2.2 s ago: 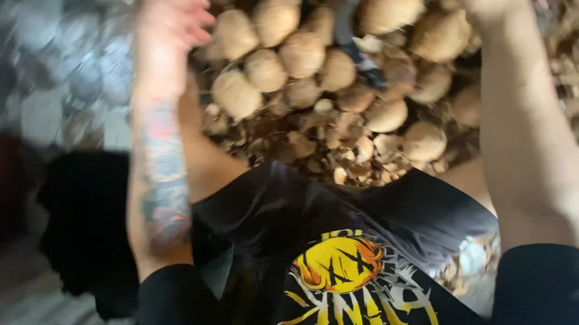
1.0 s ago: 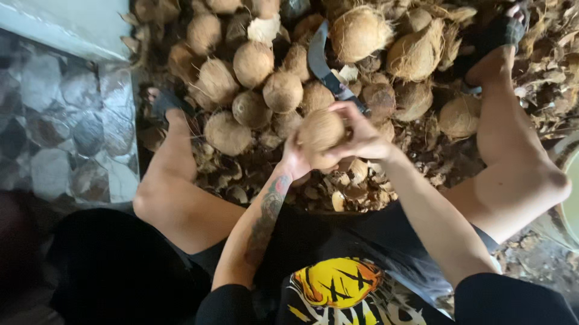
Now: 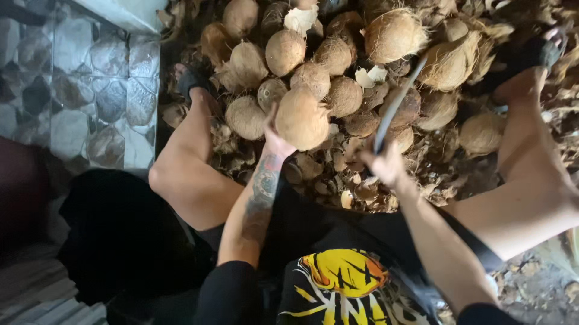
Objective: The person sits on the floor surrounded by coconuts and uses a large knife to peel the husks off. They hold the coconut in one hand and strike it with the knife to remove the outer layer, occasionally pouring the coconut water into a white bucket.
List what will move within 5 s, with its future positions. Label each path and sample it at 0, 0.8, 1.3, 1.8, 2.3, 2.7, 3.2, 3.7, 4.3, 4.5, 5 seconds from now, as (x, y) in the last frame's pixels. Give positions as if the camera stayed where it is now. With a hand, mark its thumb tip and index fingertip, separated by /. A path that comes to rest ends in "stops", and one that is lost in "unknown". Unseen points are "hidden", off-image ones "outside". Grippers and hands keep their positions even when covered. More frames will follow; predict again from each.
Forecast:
brown coconut: (302, 119) (306, 136) (311, 142) (309, 133) (324, 147) (314, 135) stops
large curved knife: (394, 107) (341, 172) (336, 168) (442, 262) (376, 163) (347, 168) (453, 221) (387, 165) (388, 153) (452, 239) (422, 152)
left hand: (277, 104)/(305, 99) (290, 123)/(302, 120) (301, 123)/(312, 123) (292, 115)/(306, 114) (309, 125)/(325, 126) (282, 119)/(300, 117) (288, 122)/(307, 120) (287, 121)/(304, 114) (286, 118)/(303, 115) (294, 119)/(309, 119) (288, 121)/(304, 119)
right hand: (362, 159)/(364, 155) (343, 221)/(348, 230) (345, 211)/(348, 218) (349, 217)/(350, 219) (354, 209)/(358, 217) (342, 209)/(347, 205) (362, 225)/(366, 222) (362, 213)/(366, 213) (366, 191)/(368, 199) (358, 201)/(362, 204) (358, 208)/(367, 215)

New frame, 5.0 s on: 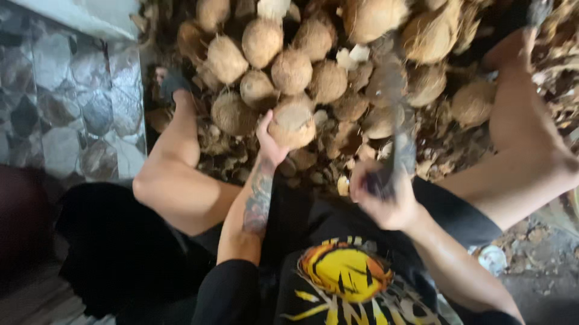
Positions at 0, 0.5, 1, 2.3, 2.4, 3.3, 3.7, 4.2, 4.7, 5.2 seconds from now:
brown coconut: (292, 125) (299, 124) (288, 119) (295, 122) (297, 122) (296, 127) (297, 124) (304, 128) (295, 121) (292, 117)
large curved knife: (398, 126) (354, 152) (348, 145) (350, 153) (348, 130) (468, 221) (330, 138) (337, 149) (386, 160) (331, 131)
left hand: (269, 111)/(286, 108) (276, 112)/(286, 109) (265, 114)/(273, 103) (274, 110)/(293, 108) (275, 110)/(295, 110) (277, 114)/(292, 113) (273, 107)/(293, 112) (287, 110)/(301, 111) (276, 109)/(291, 106) (268, 110)/(292, 109)
right hand: (343, 191)/(352, 197) (346, 187)/(352, 206) (350, 185)/(355, 201) (351, 184)/(357, 199) (353, 182)/(364, 204) (346, 196)/(347, 198) (347, 191)/(360, 201) (344, 191)/(354, 204) (361, 247)/(364, 248) (342, 183)/(351, 182)

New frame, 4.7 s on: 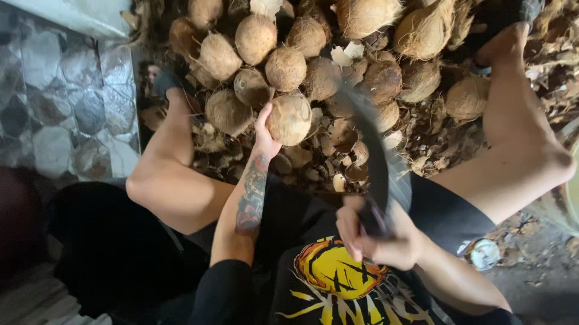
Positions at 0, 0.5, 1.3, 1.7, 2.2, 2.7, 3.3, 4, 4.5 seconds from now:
large curved knife: (378, 158) (325, 128) (437, 172) (332, 140) (322, 150) (422, 235) (422, 221) (399, 253) (445, 209)
right hand: (354, 245)/(357, 245) (336, 181)/(344, 180) (343, 191)/(346, 192) (337, 184)/(339, 190) (326, 180)/(333, 173) (342, 189)/(343, 186) (342, 185)/(344, 175) (329, 181)/(336, 188) (349, 205)/(349, 208)

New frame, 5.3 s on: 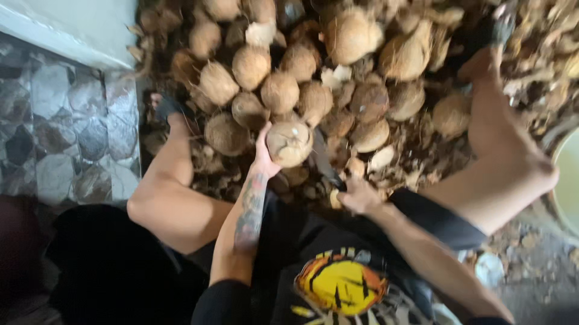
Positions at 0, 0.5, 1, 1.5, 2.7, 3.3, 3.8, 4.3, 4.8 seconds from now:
brown coconut: (289, 143) (290, 141) (286, 145) (281, 139) (288, 134) (289, 135) (291, 126) (287, 132) (281, 134)
large curved knife: (322, 161) (336, 161) (443, 198) (375, 137) (355, 137) (348, 145) (325, 150) (340, 168) (313, 152)
left hand: (270, 124)/(288, 132) (273, 125)/(284, 129) (269, 127)/(280, 128) (260, 118)/(272, 115) (271, 121)/(283, 123) (274, 124)/(283, 126) (281, 129)/(279, 125) (263, 119)/(277, 120) (257, 125)/(277, 123)
right hand: (337, 196)/(346, 201) (343, 198)/(343, 197) (339, 187)/(343, 187) (344, 188)/(352, 199) (342, 178)/(345, 188) (338, 184)/(335, 184) (327, 192)/(329, 193) (334, 190)/(339, 195) (322, 196)/(330, 195)

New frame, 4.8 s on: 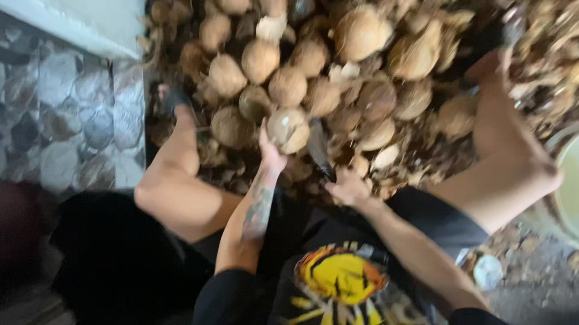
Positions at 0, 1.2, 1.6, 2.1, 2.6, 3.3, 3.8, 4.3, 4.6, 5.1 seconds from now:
brown coconut: (288, 130) (292, 135) (281, 125) (298, 139) (284, 134) (286, 128) (294, 133) (286, 131) (280, 131) (285, 133)
large curved knife: (318, 149) (411, 230) (358, 119) (338, 167) (310, 156) (449, 228) (368, 129) (322, 150) (357, 136) (347, 151)
left hand: (265, 120)/(283, 120) (271, 121)/(289, 123) (253, 110)/(277, 106) (288, 118)/(294, 122) (277, 120)/(287, 119) (275, 118)/(287, 115) (276, 120)/(291, 119) (271, 120)/(278, 119) (258, 130)/(273, 126) (253, 123)/(270, 118)
right hand: (327, 192)/(334, 192) (342, 204)/(343, 195) (354, 176)/(363, 194) (348, 199)/(353, 205) (332, 212)/(337, 215) (350, 202)/(352, 200) (350, 193)/(350, 200) (339, 189)/(340, 189) (348, 187)/(347, 187) (346, 179)/(351, 172)

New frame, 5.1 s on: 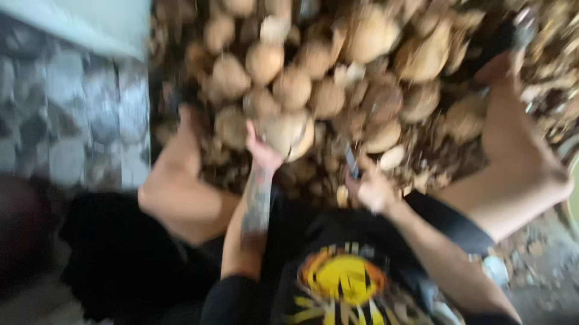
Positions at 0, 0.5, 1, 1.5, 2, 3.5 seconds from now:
large curved knife: (349, 155) (328, 155) (355, 189) (351, 172) (374, 140) (320, 158)
left hand: (255, 123)/(272, 119) (290, 130)/(297, 123) (275, 121)/(289, 122) (275, 122)/(291, 124) (276, 124)/(289, 126) (261, 128)/(281, 123)
right hand: (347, 184)/(353, 176) (333, 202)/(341, 214) (347, 194)/(350, 199) (347, 201)/(348, 194) (352, 187)/(353, 180) (334, 203)/(338, 193)

